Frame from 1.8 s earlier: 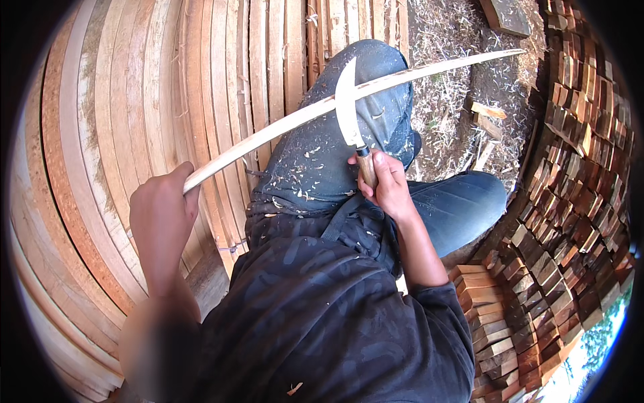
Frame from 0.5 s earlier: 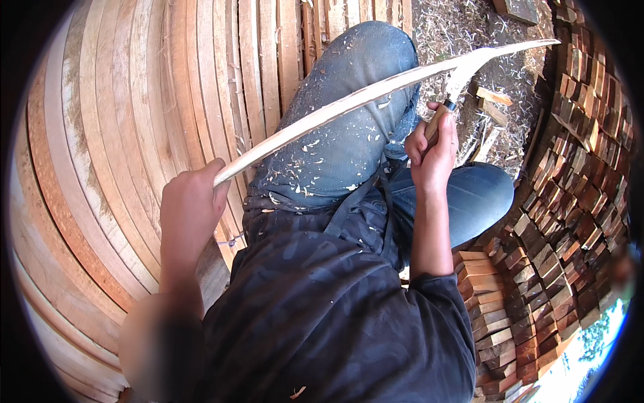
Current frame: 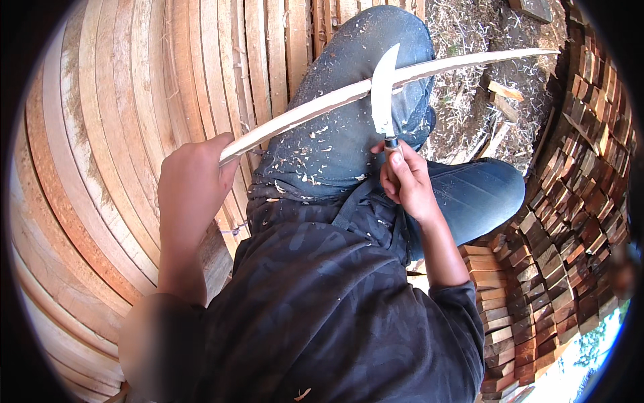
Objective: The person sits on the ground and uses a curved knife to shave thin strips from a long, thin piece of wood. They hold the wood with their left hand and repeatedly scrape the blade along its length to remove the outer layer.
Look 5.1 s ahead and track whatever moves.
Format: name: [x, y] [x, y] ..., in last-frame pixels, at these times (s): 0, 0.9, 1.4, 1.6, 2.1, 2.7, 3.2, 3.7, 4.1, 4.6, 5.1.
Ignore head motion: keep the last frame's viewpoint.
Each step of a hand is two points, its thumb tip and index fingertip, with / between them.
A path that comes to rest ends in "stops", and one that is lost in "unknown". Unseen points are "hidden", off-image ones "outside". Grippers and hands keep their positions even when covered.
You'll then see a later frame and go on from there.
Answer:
curved knife with wooden handle: [385, 121] [418, 104] [381, 116] [372, 122] [376, 124] [369, 123] [372, 121] [416, 103] [372, 119] stops
left hand: [233, 152]/[224, 149] [247, 137]/[243, 130] [248, 136]/[242, 131] [254, 129]/[246, 124] [253, 130]/[247, 124] [255, 130]/[245, 126] [255, 128]/[246, 125] [254, 128]/[245, 125] [255, 129]/[245, 126] [255, 129]/[245, 126] [249, 133]/[242, 131]
right hand: [392, 151]/[374, 153] [428, 129]/[398, 122] [406, 143]/[377, 143] [385, 150]/[363, 151] [400, 146]/[369, 152] [389, 151]/[366, 152] [384, 149]/[362, 150] [423, 131]/[392, 130] [394, 143]/[369, 149] [391, 149]/[366, 159] [389, 149]/[365, 160]

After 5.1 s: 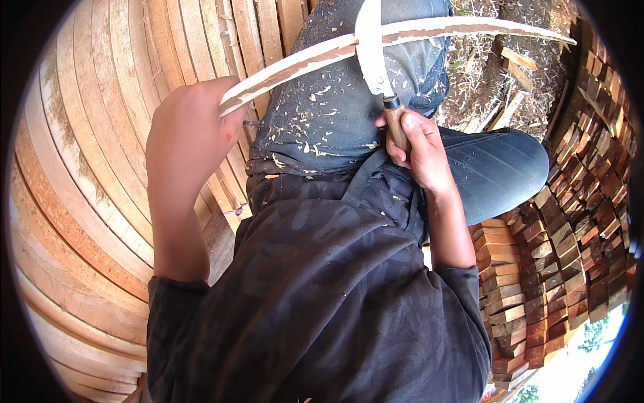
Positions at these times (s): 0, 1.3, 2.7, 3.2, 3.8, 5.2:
long thin wooden stick: [402, 30] [411, 29] [512, 31] [514, 36] [476, 26] [455, 15]
curved knife with wooden handle: [379, 81] [365, 91] [499, 62] [465, 41] [459, 32] [534, 60]
left hand: [237, 102]/[228, 101] [246, 94]/[232, 93] [228, 89]/[202, 95] [237, 90]/[208, 95] [232, 95]/[210, 96] [216, 98]/[195, 107]
right hand: [404, 111]/[377, 125] [402, 111]/[380, 126] [487, 82]/[489, 88] [467, 64]/[467, 77] [464, 59]/[467, 71] [528, 71]/[523, 85]

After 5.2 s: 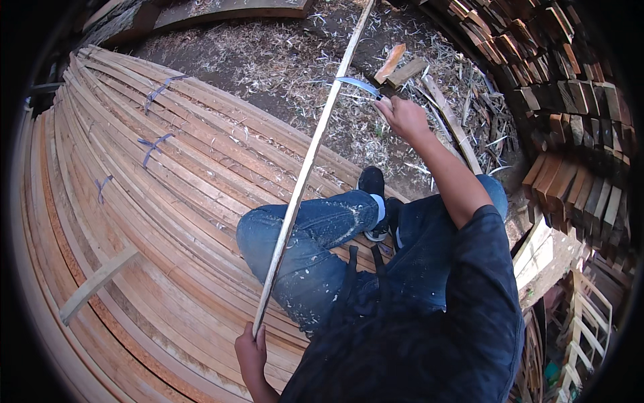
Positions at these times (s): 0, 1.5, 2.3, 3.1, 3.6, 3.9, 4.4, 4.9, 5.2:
long thin wooden stick: [311, 156] [310, 151] [310, 158] [315, 148] [318, 150] [313, 148] [316, 189] [327, 187] [319, 185]
curved knife with wooden handle: [369, 89] [359, 80] [331, 112] [389, 85] [378, 64] [377, 67] [344, 122] [410, 83] [351, 136]
left hand: [262, 326]/[257, 333] [263, 326]/[258, 332] [266, 325]/[260, 332] [267, 321]/[261, 326] [269, 322]/[263, 327] [266, 325]/[261, 331] [253, 383]/[249, 391] [247, 374]/[241, 383] [253, 371]/[249, 379]
right hand: [376, 106]/[393, 109] [371, 92]/[389, 94] [348, 116]/[363, 107] [395, 88]/[410, 98] [390, 73]/[409, 87] [388, 82]/[406, 86] [361, 130]/[379, 123] [419, 91]/[436, 101] [371, 144]/[392, 139]

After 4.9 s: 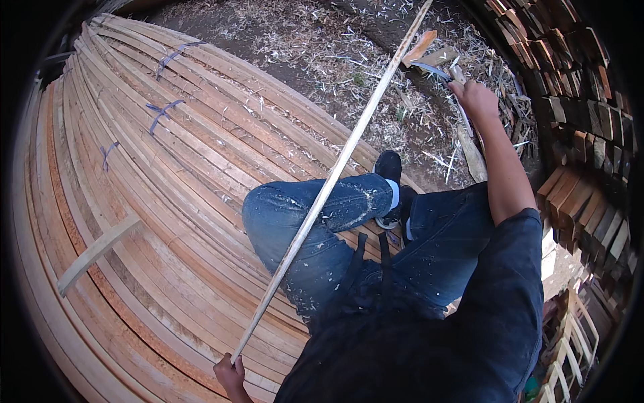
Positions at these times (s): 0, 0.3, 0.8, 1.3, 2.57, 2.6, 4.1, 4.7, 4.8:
long thin wooden stick: [338, 168] [329, 165] [334, 166] [334, 157] [232, 156] [232, 152] [252, 59] [289, 128] [296, 140]
curved knife with wooden handle: [437, 72] [370, 119] [397, 87] [412, 37] [462, 32] [459, 32] [450, 80] [405, 118] [407, 118]
left hand: [240, 354]/[233, 363] [247, 351]/[242, 359] [247, 346]/[243, 354] [242, 343]/[237, 351] [132, 308]/[124, 312] [129, 308]/[121, 309] [73, 320]/[73, 327] [131, 319]/[132, 334] [133, 314]/[133, 331]
right hand: [446, 81]/[462, 93] [390, 130]/[413, 127] [413, 94]/[438, 98] [428, 56]/[448, 71] [475, 60]/[487, 92] [471, 61]/[485, 92] [460, 90]/[462, 112] [408, 137]/[397, 153] [408, 134]/[392, 151]

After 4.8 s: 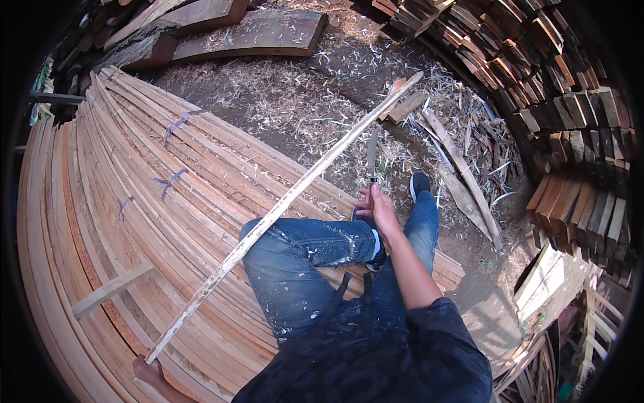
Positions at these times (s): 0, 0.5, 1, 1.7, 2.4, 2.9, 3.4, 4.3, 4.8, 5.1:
long thin wooden stick: [287, 199] [303, 231] [333, 263] [338, 285] [304, 308] [307, 309] [314, 306] [331, 315] [336, 311] [336, 309]
curved knife with wooden handle: [372, 169] [406, 162] [450, 222] [469, 259] [363, 286] [365, 287] [437, 268] [395, 289] [405, 288] [410, 287]
left hand: [146, 348]/[145, 363] [148, 331]/[145, 341] [173, 306]/[153, 281] [325, 292]/[310, 287] [318, 310]/[300, 311] [318, 311]/[305, 310] [319, 309]/[305, 310] [340, 322]/[331, 320] [355, 311]/[338, 311] [355, 310]/[340, 308]
right hand: [375, 184]/[364, 201] [380, 179]/[377, 186] [420, 228]/[416, 223] [434, 268]/[430, 266] [372, 304]/[386, 305] [374, 306]/[392, 306] [434, 286]/[444, 288] [397, 310]/[407, 302] [409, 298]/[422, 305] [412, 298]/[427, 305]

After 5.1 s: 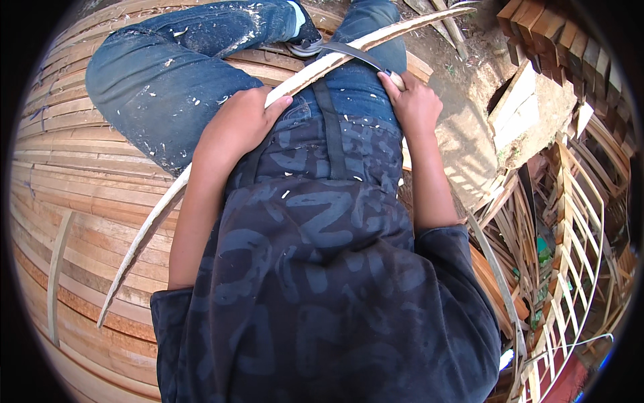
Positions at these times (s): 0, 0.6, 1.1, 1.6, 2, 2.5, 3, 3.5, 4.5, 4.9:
long thin wooden stick: [259, 107] [259, 103] [259, 99] [261, 98] [265, 98] [267, 85] [181, 31] [174, 71] [178, 56] outside
curved knife with wooden handle: [372, 61] [405, 51] [358, 49] [362, 51] [390, 51] [403, 49] outside outside [435, 8] [456, 51]
left hand: [288, 97]/[266, 108] [280, 100]/[262, 109] [281, 97]/[263, 104] [282, 98]/[263, 106] [279, 102]/[261, 108] [223, 134]/[210, 135] [133, 114]/[120, 124] [132, 127]/[118, 130] [231, 85]/[191, 50] [231, 14]/outside
right hand: [381, 76]/[405, 89] [414, 70]/[432, 86] [375, 65]/[398, 73] [377, 66]/[398, 68] [401, 67]/[418, 75] [418, 69]/[441, 78] [386, 16]/[415, 33] [348, 23]/[365, 26] [438, 49]/[463, 30] [457, 70]/[470, 67]

